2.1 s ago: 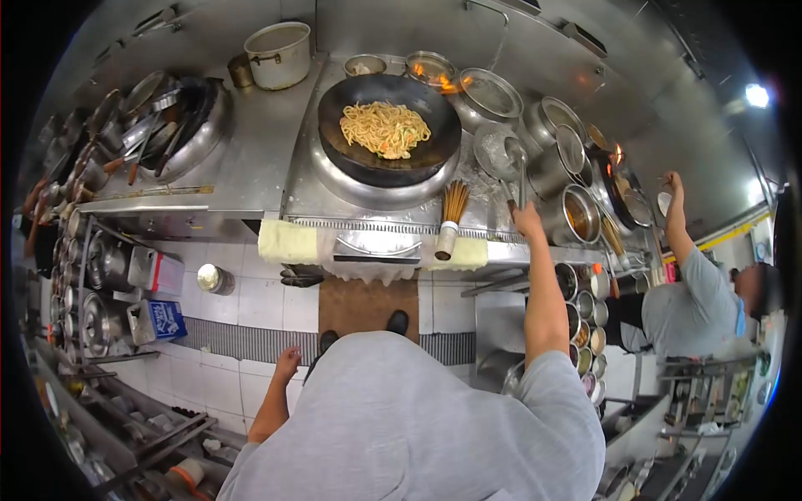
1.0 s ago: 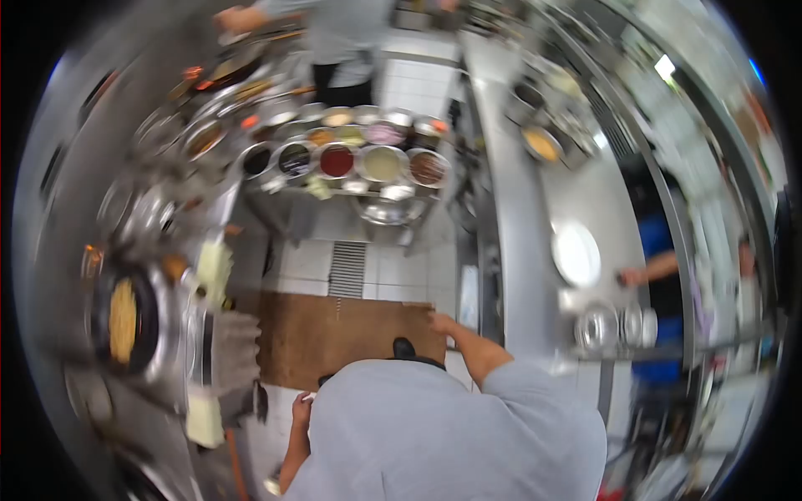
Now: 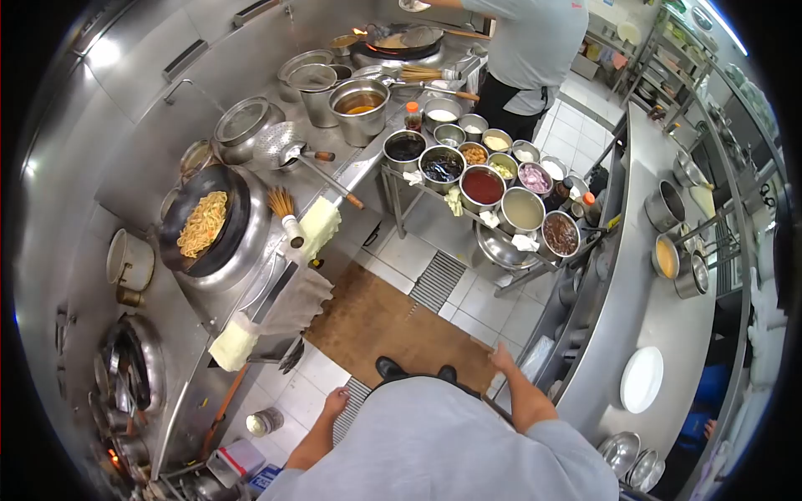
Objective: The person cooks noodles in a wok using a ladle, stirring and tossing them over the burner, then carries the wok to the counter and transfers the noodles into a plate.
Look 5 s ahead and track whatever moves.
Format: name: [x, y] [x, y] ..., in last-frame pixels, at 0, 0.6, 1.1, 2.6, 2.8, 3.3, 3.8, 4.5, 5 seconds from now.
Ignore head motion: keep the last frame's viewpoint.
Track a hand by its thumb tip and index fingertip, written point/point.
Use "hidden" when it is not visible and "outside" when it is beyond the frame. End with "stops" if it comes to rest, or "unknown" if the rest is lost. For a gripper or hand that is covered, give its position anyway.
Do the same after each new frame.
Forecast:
crumpled white paper towel: [412, 178] [412, 178] [412, 178] [330, 298] [313, 307] [244, 295] hidden hidden [308, 292]
left hand: [349, 392]/[350, 387] [331, 396]/[329, 390] [387, 421]/[381, 415] [299, 305]/[295, 299] [268, 322]/[272, 310] [300, 408]/[290, 406] [390, 430]/[387, 428] [303, 441]/[301, 439] [335, 452]/[334, 448]
right hand: [489, 351]/[500, 335] [456, 236]/[457, 211] [447, 219]/[453, 196] [314, 311]/[307, 300] [288, 326]/[277, 311] [227, 295]/[221, 292] [258, 228]/[257, 229] [266, 286]/[257, 279] [281, 293]/[279, 292]

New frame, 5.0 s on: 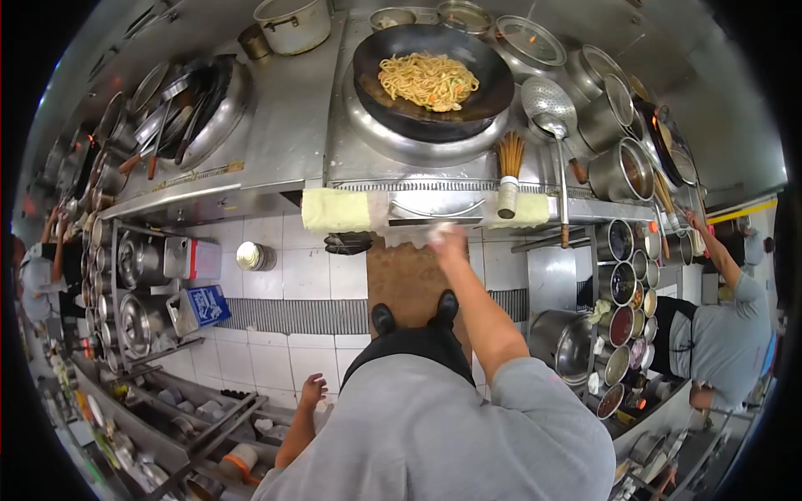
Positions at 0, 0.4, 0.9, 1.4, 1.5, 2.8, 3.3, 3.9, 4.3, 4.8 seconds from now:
crumpled white paper towel: [440, 233] [528, 164] [541, 242] [568, 203] [562, 205] [425, 255] [458, 267] [546, 290] [562, 290] [487, 223]
crumpled white paper towel piece: hidden hidden hidden hidden hidden hidden hidden [591, 300] [611, 306] [561, 294]
left hand: [323, 378]/[322, 371] [329, 332]/[328, 326] [545, 219]/[539, 225] [459, 290]/[453, 284] [417, 315]/[410, 308] [420, 269]/[421, 262] [454, 273]/[459, 277] [590, 276]/[587, 280] [592, 312]/[590, 297] [512, 232]/[504, 218]
right hand: [441, 229]/[439, 224] [544, 171]/[550, 164] [564, 236]/[563, 232] [587, 205]/[587, 201] [605, 201]/[607, 198] [444, 276]/[450, 257] [493, 280]/[494, 271] [584, 306]/[580, 296] [600, 311]/[598, 296] [557, 295]/[553, 290]

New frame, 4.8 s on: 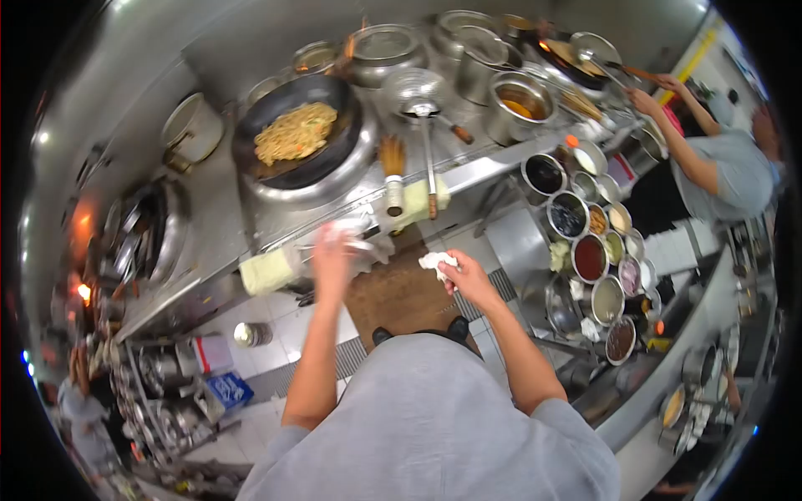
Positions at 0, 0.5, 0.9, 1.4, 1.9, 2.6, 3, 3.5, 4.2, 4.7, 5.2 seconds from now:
crumpled white paper towel: [347, 230] [295, 299] [318, 307] [350, 278] [320, 300] [345, 216] [347, 199] [317, 218] [282, 241] [263, 290] [312, 236]
crumpled white paper towel piece: [436, 262] [519, 233] [538, 203] stops
left hand: [343, 231]/[338, 222] [295, 297]/[295, 296] [317, 303]/[316, 300] [342, 282]/[338, 277] [294, 324]/[308, 314] [316, 394]/[314, 388] [301, 396]/[298, 390] [311, 406]/[309, 399] [282, 363]/[281, 356] [251, 291]/[251, 286] [279, 319]/[273, 306]
right hand: [438, 265]/[436, 261] [514, 237]/[516, 232] [539, 202]/[534, 202] [398, 227]/[395, 225] [326, 289]/[321, 280] [351, 230]/[340, 221] [350, 197]/[344, 190] [318, 249]/[304, 234] [287, 244]/[279, 233] [263, 283]/[261, 278] [309, 235]/[306, 228]

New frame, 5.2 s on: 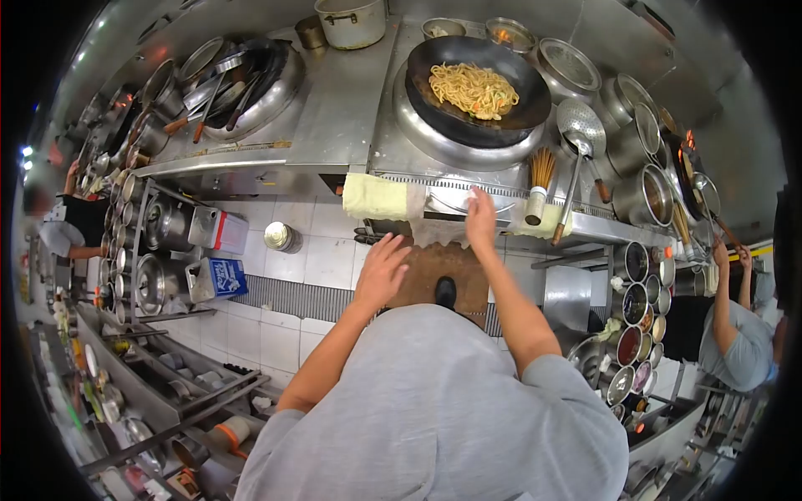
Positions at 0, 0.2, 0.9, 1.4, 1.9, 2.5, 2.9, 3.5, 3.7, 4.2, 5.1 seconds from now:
crumpled white paper towel: [471, 200] [470, 208] [504, 203] [497, 207] [489, 210] [508, 185] [462, 234] [421, 253] [431, 208] outside hidden
left hand: [405, 263]/[408, 247] [358, 289]/[359, 276] [363, 299]/[363, 289] [350, 309]/[348, 299] [360, 303]/[359, 294] [370, 275]/[370, 264] [385, 282]/[386, 269] [370, 294]/[370, 281] [367, 296]/[367, 284] [359, 304]/[356, 293] [375, 312]/[376, 300]
right hand: [471, 198]/[469, 189] [477, 215]/[472, 204] [507, 208]/[501, 202] [455, 208]/[450, 195] [497, 217]/[490, 204] [519, 181]/[506, 172] [460, 211]/[457, 216] [420, 245]/[417, 249] [427, 204]/[428, 199] outside [538, 229]/[548, 222]

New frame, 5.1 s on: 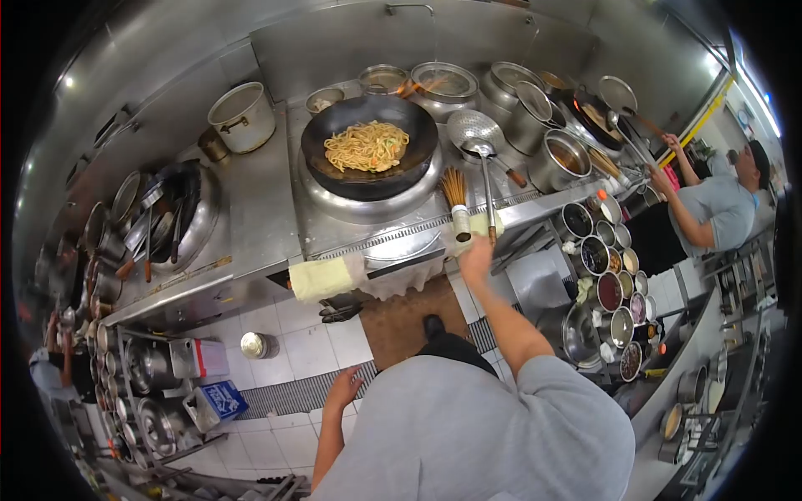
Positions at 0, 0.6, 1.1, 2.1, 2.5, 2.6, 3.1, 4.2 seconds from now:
long steel ladle with wooden grip: [486, 185] [505, 107] [482, 84] [509, 160] [491, 171] [500, 175] hidden [512, 193]
left hand: [363, 377]/[359, 366] [384, 336]/[376, 327] [382, 377]/[378, 375] [341, 373]/[343, 370] [327, 387]/[326, 383] [325, 394]/[324, 388] [371, 375]/[373, 367] [371, 314]/[358, 306]
right hand: [468, 242]/[474, 232] [494, 148]/[496, 153] [485, 96]/[486, 99] [524, 216]/[534, 198] [501, 214]/[505, 195] [512, 217]/[520, 198] [484, 422]/[489, 421] [495, 396]/[498, 382]

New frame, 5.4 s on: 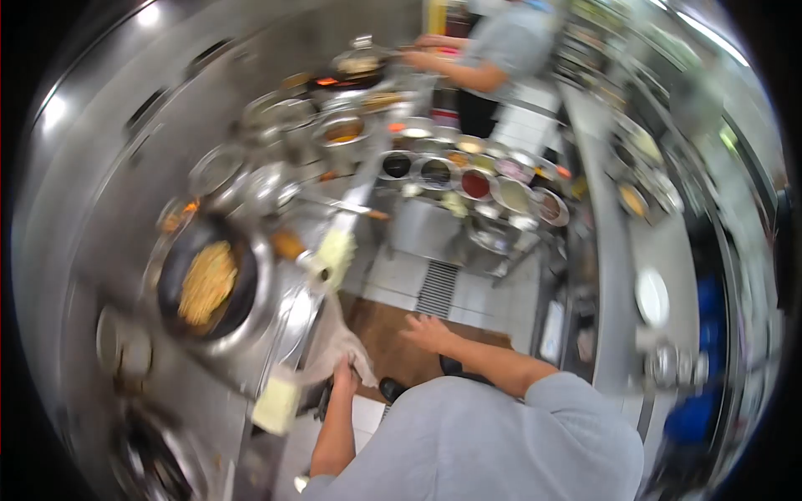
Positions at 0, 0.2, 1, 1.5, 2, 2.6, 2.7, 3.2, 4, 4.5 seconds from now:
long steel ladle with wooden grip: [328, 202] [328, 202] [328, 202] [328, 202] [328, 202] [328, 202] [328, 202] [320, 202] [226, 222] [208, 267]
folded white cloth: hidden hidden [758, 322] [751, 327] [723, 226] [377, 393] [360, 404] [299, 389] [222, 327] [217, 328]
left hand: [345, 350]/[351, 348] [381, 376]/[376, 374] [749, 313]/[765, 304] [746, 319]/[757, 320] [716, 215]/[722, 217] [369, 390]/[373, 381] [352, 402]/[356, 387] [283, 393]/[289, 373] [197, 327]/[210, 320] [204, 321]/[212, 319]
right hand: [421, 336]/[406, 328] [503, 339]/[498, 324] [619, 350]/[629, 343] [621, 352]/[627, 345] [618, 348]/[623, 338] [481, 323]/[472, 309] [450, 322]/[439, 307] [371, 219]/[370, 201] [250, 237]/[245, 221] [229, 276]/[222, 260]

